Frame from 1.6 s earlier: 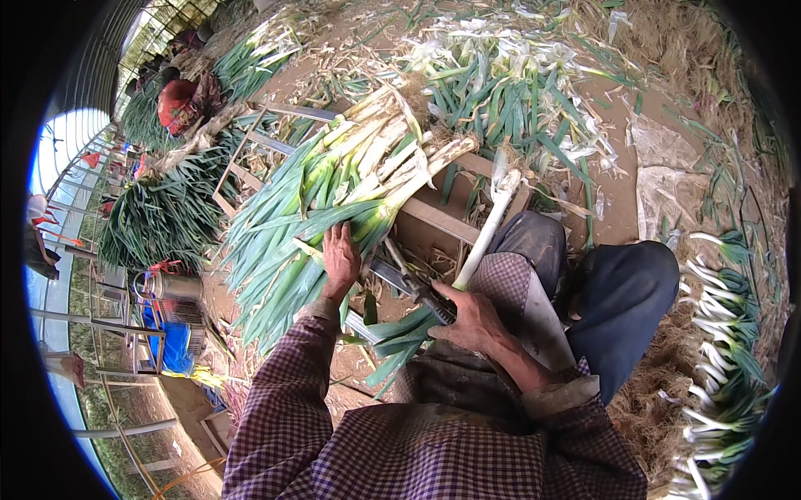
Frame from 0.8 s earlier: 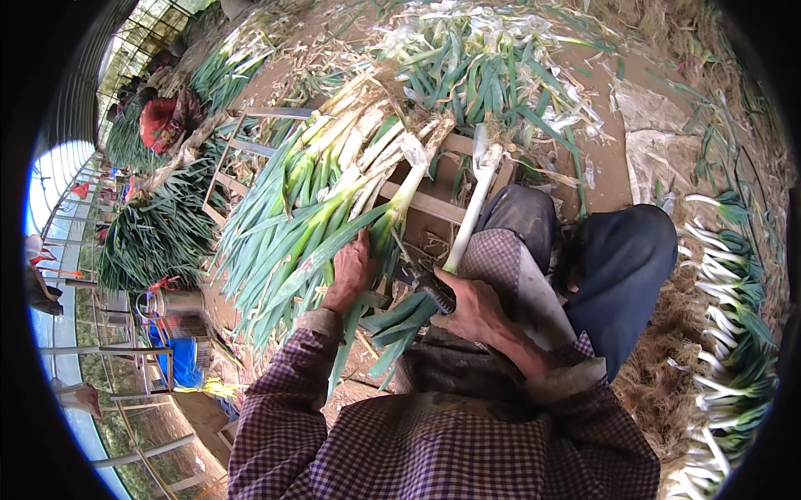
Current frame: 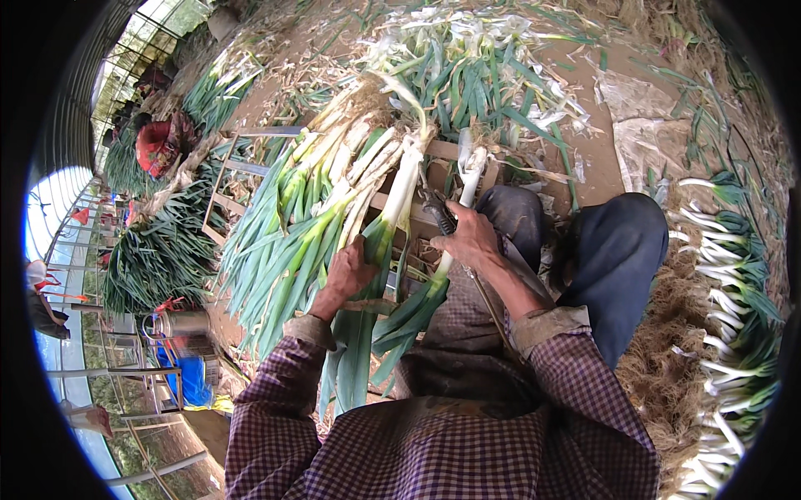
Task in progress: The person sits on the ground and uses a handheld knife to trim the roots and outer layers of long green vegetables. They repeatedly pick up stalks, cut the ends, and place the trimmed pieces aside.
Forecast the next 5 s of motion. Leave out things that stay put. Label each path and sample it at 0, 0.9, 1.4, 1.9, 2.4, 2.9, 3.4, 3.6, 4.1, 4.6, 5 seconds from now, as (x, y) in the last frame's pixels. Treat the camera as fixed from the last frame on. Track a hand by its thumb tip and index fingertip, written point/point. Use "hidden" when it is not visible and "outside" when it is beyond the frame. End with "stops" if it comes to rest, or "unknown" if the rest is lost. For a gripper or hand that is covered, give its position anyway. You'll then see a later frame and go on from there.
handheld trimming tool with hose: (438, 210) (446, 183) (443, 210) (454, 203) (461, 203) (443, 252) (446, 251) (439, 264) (437, 279) (440, 265) (419, 283)
thick green onion: (386, 225) (399, 237) (388, 224) (387, 230) (415, 264) (431, 269) (402, 257) (402, 257) (402, 257) (402, 257) (430, 253)
stripped outer onion leaf: hidden hidden hidden hidden (380, 228) (380, 228) (380, 228) (385, 229) (354, 173) (322, 87) (322, 87)
left hand: (375, 269)/(362, 244) (401, 291)/(391, 247) (376, 275)/(370, 230) (379, 287)/(373, 242) (412, 316)/(403, 276) (432, 330)/(430, 288) (398, 263)/(363, 230) (402, 257)/(380, 242) (346, 176)/(342, 169) (403, 214)/(389, 192) (433, 286)/(427, 276)
right hand: (439, 240)/(448, 212) (443, 213)/(455, 184) (446, 245)/(454, 212) (461, 233)/(469, 199) (464, 236)/(472, 200) (453, 280)/(448, 239) (453, 281)/(450, 237) (451, 292)/(445, 251) (452, 298)/(445, 263) (450, 285)/(450, 255) (430, 306)/(413, 260)

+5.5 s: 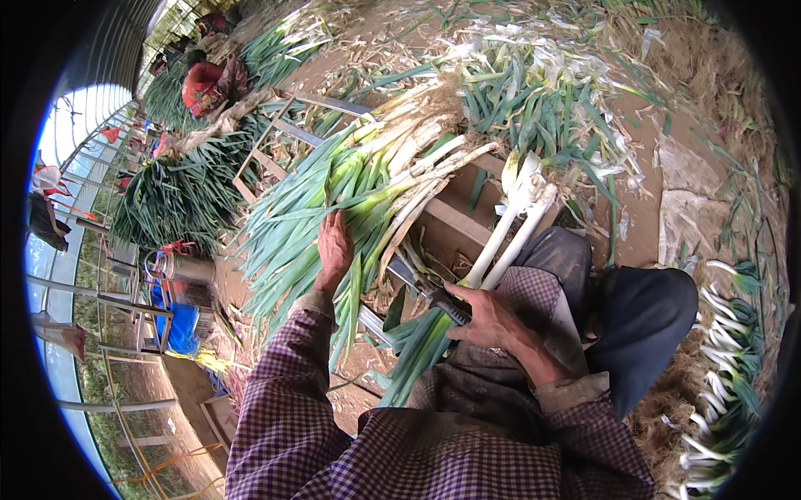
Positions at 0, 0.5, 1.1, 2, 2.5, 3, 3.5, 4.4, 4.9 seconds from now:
handheld trimming tool with hose: (443, 300) (440, 299) (459, 279) (480, 243) (488, 213) (487, 212) (492, 210) (472, 278) (441, 292)
slender green onion: hidden (381, 227) (407, 246) (429, 257) (434, 259) (438, 267) (452, 266) (467, 287) (474, 273)
left hand: (351, 228)/(343, 209) (368, 243)/(363, 227) (402, 266)/(395, 254) (422, 282)/(415, 268) (427, 289)/(419, 275) (432, 297)/(421, 279) (445, 301)/(436, 280) (473, 334)/(474, 299) (342, 246)/(335, 228)
right hand: (450, 330)/(449, 281) (446, 334)/(450, 286) (456, 312)/(467, 265) (476, 270)/(488, 236) (481, 237)/(494, 218) (486, 239)/(497, 215) (490, 237)/(504, 212) (479, 318)/(477, 269) (448, 325)/(444, 275)

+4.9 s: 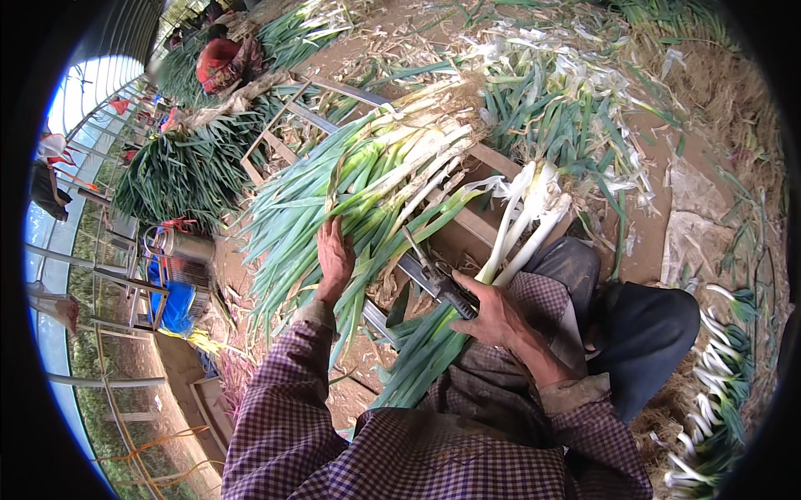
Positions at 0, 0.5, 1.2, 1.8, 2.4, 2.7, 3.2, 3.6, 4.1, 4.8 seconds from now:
handheld trimming tool with hose: (451, 292) (436, 299) (432, 298) (438, 297) (456, 259) (464, 229) (455, 273) (454, 279) (468, 218) (468, 228)
pair of thin green onions: hidden (362, 215) (372, 214) (392, 236) (402, 241) (416, 243) (418, 256) (415, 261) (427, 261) (429, 259)
left hand: (351, 237)/(344, 218) (349, 222)/(346, 212) (350, 231)/(354, 222) (380, 254)/(379, 245) (392, 262)/(385, 253) (397, 276)/(391, 264) (410, 291)/(399, 280) (408, 292)/(400, 280) (416, 294)/(408, 281) (414, 296)/(413, 273)
right hand: (455, 326)/(455, 276) (445, 331)/(448, 281) (439, 338)/(443, 286) (439, 334)/(449, 284) (451, 287)/(464, 247) (458, 257)/(471, 224) (458, 298)/(463, 258) (457, 308)/(465, 265) (461, 250)/(475, 209) (468, 256)/(477, 224)

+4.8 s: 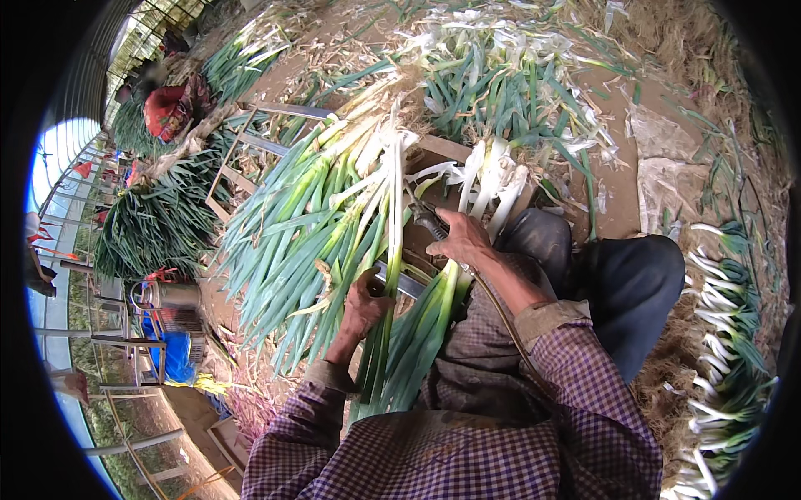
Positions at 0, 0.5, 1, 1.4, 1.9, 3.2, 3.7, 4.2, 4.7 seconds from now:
handheld trimming tool with hose: (428, 221) (457, 243) (478, 227) (484, 228) (425, 279) (411, 290) (408, 283) (416, 259) (419, 266)
pair of thin green onions: (394, 260) (415, 267) (435, 269) (447, 273) (450, 264) (450, 264) (450, 264) hidden hidden
left hand: (390, 298)/(384, 276) (422, 290)/(412, 262) (434, 299)/(426, 264) (451, 316)/(444, 273) (406, 297)/(399, 284) (353, 269)/(335, 245) (348, 273)/(336, 248) (357, 276)/(349, 256) (360, 278)/(356, 262)
right hand: (433, 248)/(437, 215) (456, 278)/(468, 233) (473, 259)/(489, 220) (477, 266)/(489, 220) (430, 313)/(429, 263) (419, 324)/(418, 276) (412, 314)/(413, 270) (420, 294)/(423, 249) (425, 297)/(425, 253)

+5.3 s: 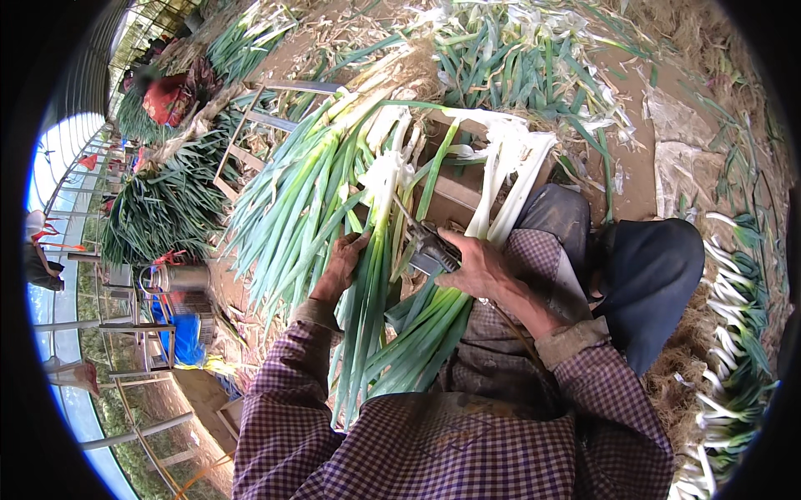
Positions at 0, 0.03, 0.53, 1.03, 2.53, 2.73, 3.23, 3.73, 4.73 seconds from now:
handheld trimming tool with hose: (433, 247) (434, 243) (433, 202) (444, 231) (506, 217) (500, 221) (475, 254) (442, 275) (434, 294)
leafy green onion: (380, 230) (382, 229) (404, 236) (409, 220) (455, 243) (467, 253) (460, 235) (421, 253) (421, 253)
left hand: (369, 234)/(375, 240) (370, 234)/(376, 239) (391, 238)/(379, 226) (407, 223)/(397, 212) (452, 248)/(449, 229) (463, 253)/(458, 230) (456, 268)/(452, 249) (396, 273)/(390, 258) (383, 265)/(371, 256)
right hand: (439, 285)/(444, 233) (439, 280)/(444, 229) (438, 238)/(446, 194) (449, 263)/(454, 213) (504, 257)/(512, 209) (502, 261)/(508, 213) (481, 295)/(476, 245) (458, 316)/(447, 268) (444, 323)/(435, 277)

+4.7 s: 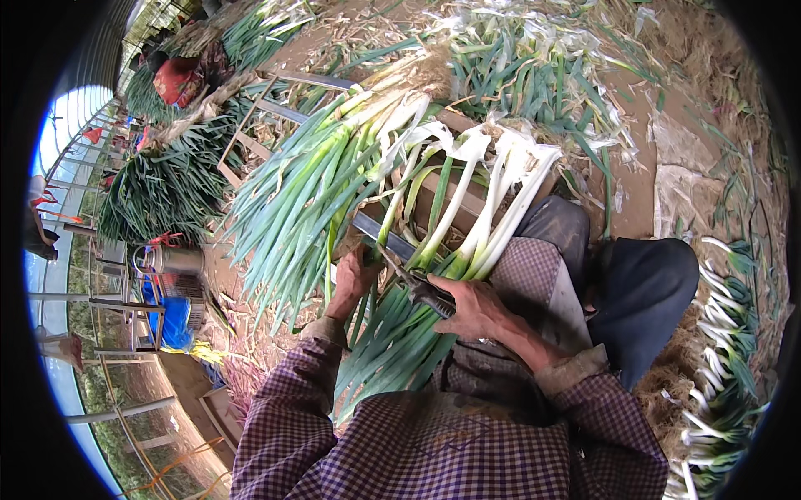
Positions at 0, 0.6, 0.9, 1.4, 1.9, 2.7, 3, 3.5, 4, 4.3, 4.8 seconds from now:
handheld trimming tool with hose: (431, 295) (433, 264) (434, 234) (438, 215) (444, 223) (483, 236) (505, 223) (513, 238) (535, 258) stops
thin green onion: (382, 236) (385, 239) (391, 243) (407, 258) (428, 268) (461, 241) (470, 244) hidden hidden hidden hidden
bunch of peeled green onions: hidden hidden hidden hidden hidden hidden hidden (476, 254) (470, 244) (468, 238) (474, 239)
left hand: (380, 264)/(368, 254) (377, 265)/(364, 257) (380, 269)/(369, 259) (387, 292)/(374, 280) (390, 311)/(379, 296) (448, 251)/(429, 231) (447, 257)/(431, 237) (463, 271)/(451, 244) (474, 244)/(452, 227) (484, 243)/(450, 216) (479, 260)/(457, 222)
right hand: (439, 324)/(432, 279) (438, 296)/(438, 256) (435, 265)/(441, 225) (439, 247)/(448, 215) (443, 252)/(451, 217) (484, 273)/(493, 225) (499, 260)/(512, 215) (509, 278)/(519, 229) (524, 300)/(542, 247) stops

